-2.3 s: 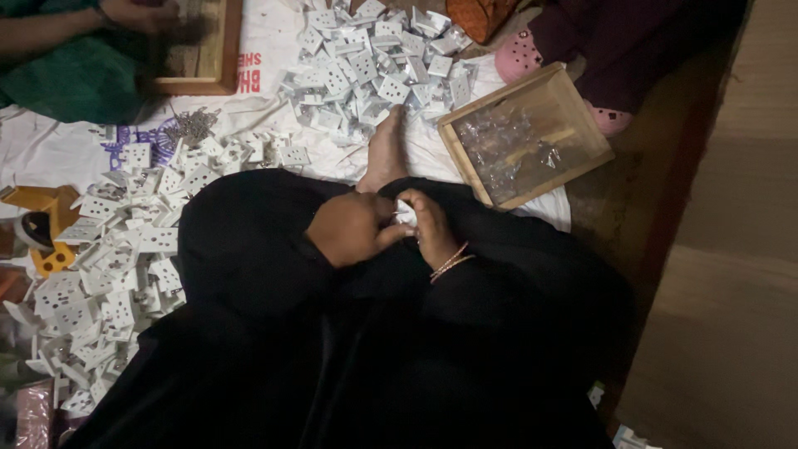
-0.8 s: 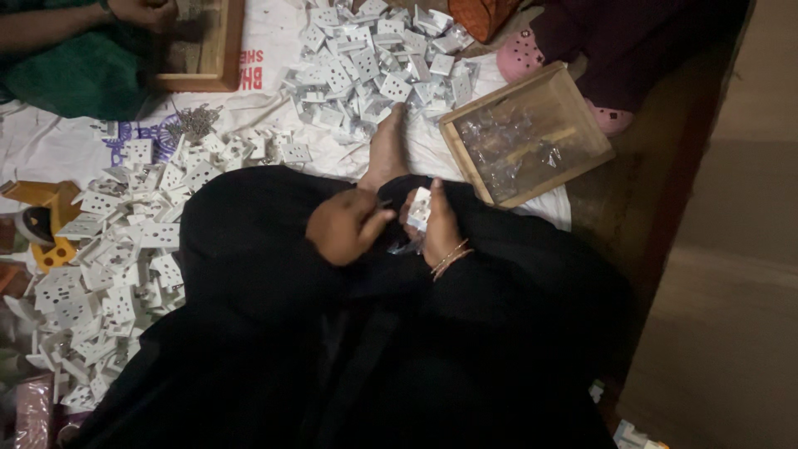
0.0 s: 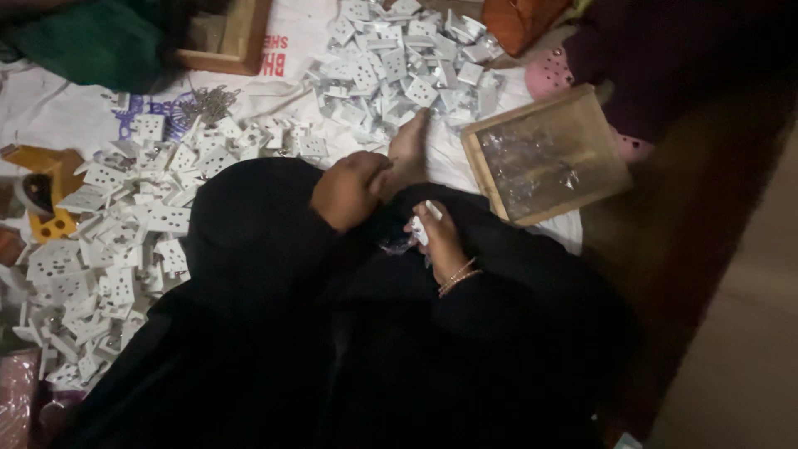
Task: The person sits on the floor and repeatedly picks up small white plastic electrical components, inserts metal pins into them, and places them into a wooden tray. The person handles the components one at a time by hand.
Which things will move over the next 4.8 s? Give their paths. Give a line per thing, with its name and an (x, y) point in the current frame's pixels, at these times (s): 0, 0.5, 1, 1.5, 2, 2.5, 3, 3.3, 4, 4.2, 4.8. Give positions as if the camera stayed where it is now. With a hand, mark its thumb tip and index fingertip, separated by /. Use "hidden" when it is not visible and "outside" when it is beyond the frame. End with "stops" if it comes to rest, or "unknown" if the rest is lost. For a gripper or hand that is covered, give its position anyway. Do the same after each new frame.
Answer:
white plastic socket plate: (424, 223) (426, 212) (434, 202) (438, 197) (427, 198) (430, 199) (431, 201) (428, 201) (426, 206) (425, 207) (410, 231)
clear plastic wrapper: (398, 244) (397, 242) (412, 229) (412, 229) (413, 229) (408, 226) (415, 201) (433, 230) (429, 233) (434, 235) (424, 256)
thin metal pin: hidden hidden hidden (418, 192) (403, 195) (404, 202) (404, 195) (392, 178) (400, 190) (401, 191) hidden
left hand: (383, 178)/(388, 167) (360, 131)/(357, 133) (412, 132)/(402, 122) (427, 217)/(429, 187) (413, 217)/(404, 213) (409, 215)/(406, 218) (401, 204)/(393, 201) (394, 190)/(383, 187) (402, 205)/(392, 204) (404, 203)/(397, 200) (403, 206)/(395, 196)
right hand: (422, 207)/(417, 210) (406, 216)/(411, 210) (415, 205)/(421, 192) (420, 199)/(423, 184) (421, 201)/(438, 183) (429, 194)/(440, 180) (443, 191)/(440, 179) (443, 195)/(433, 180) (444, 195)/(425, 184) (447, 195)/(427, 188) (418, 219)/(405, 201)

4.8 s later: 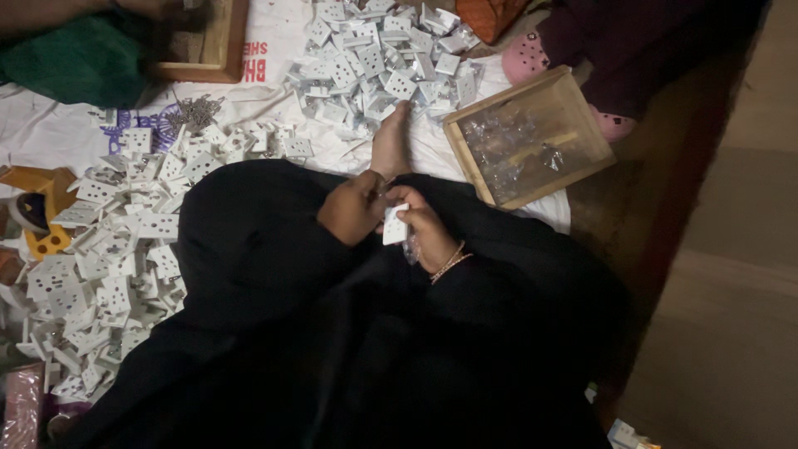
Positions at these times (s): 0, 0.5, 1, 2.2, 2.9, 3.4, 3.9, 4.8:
white plastic socket plate: (395, 224) (417, 212) hidden hidden hidden hidden hidden hidden
clear plastic wrapper: (410, 248) (416, 226) (425, 231) (525, 197) hidden hidden hidden hidden
left hand: (387, 200)/(379, 190) (408, 227)/(408, 204) (223, 149)/(215, 147) (397, 186)/(393, 178) (400, 192)/(395, 182) (402, 192)/(396, 180) (417, 102)/(422, 94) (420, 128)/(418, 109)
right hand: (402, 212)/(389, 195) (438, 193)/(421, 188) (426, 207)/(429, 204) (547, 160)/(550, 158) (533, 138)/(541, 126) (537, 124)/(545, 110) (530, 116)/(527, 98) (424, 86)/(421, 58)

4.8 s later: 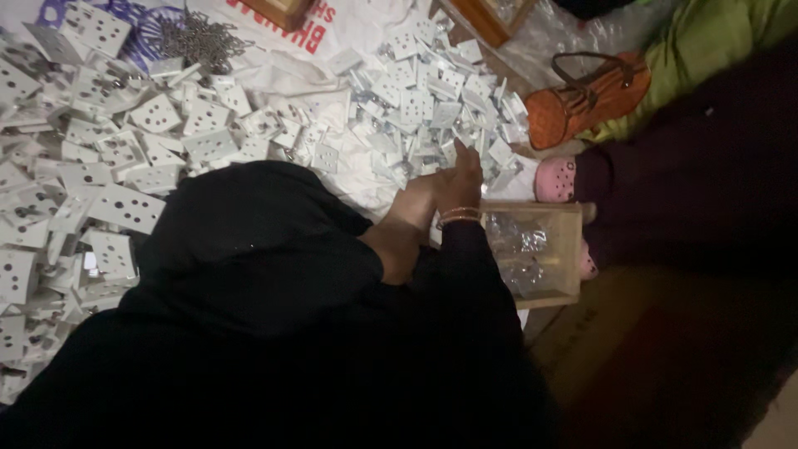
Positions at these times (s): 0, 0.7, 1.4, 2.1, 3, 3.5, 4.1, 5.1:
white plastic socket plate: hidden (482, 222) (447, 291) (442, 332) (453, 334) (450, 328) (449, 333) (435, 325)
left hand: (437, 226)/(439, 200) (440, 248)/(453, 184) (465, 289)/(487, 236) (428, 381)/(432, 326) (433, 366)/(422, 344) (441, 351)/(416, 342) (431, 378)/(428, 337) (427, 372)/(407, 345)
right hand: (446, 168)/(458, 142) (500, 231)/(500, 215) (470, 284)/(466, 274) (466, 305)/(451, 294) (473, 326)/(452, 296) (459, 313)/(454, 301) (454, 302)/(443, 296) (457, 303)/(440, 291)

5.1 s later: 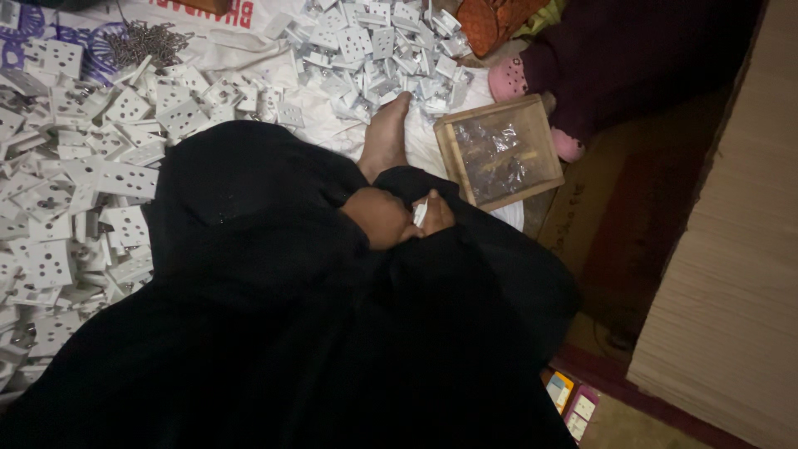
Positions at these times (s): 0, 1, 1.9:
right hand: (438, 196)/(421, 195) (432, 199)/(403, 204) (455, 184)/(425, 201)

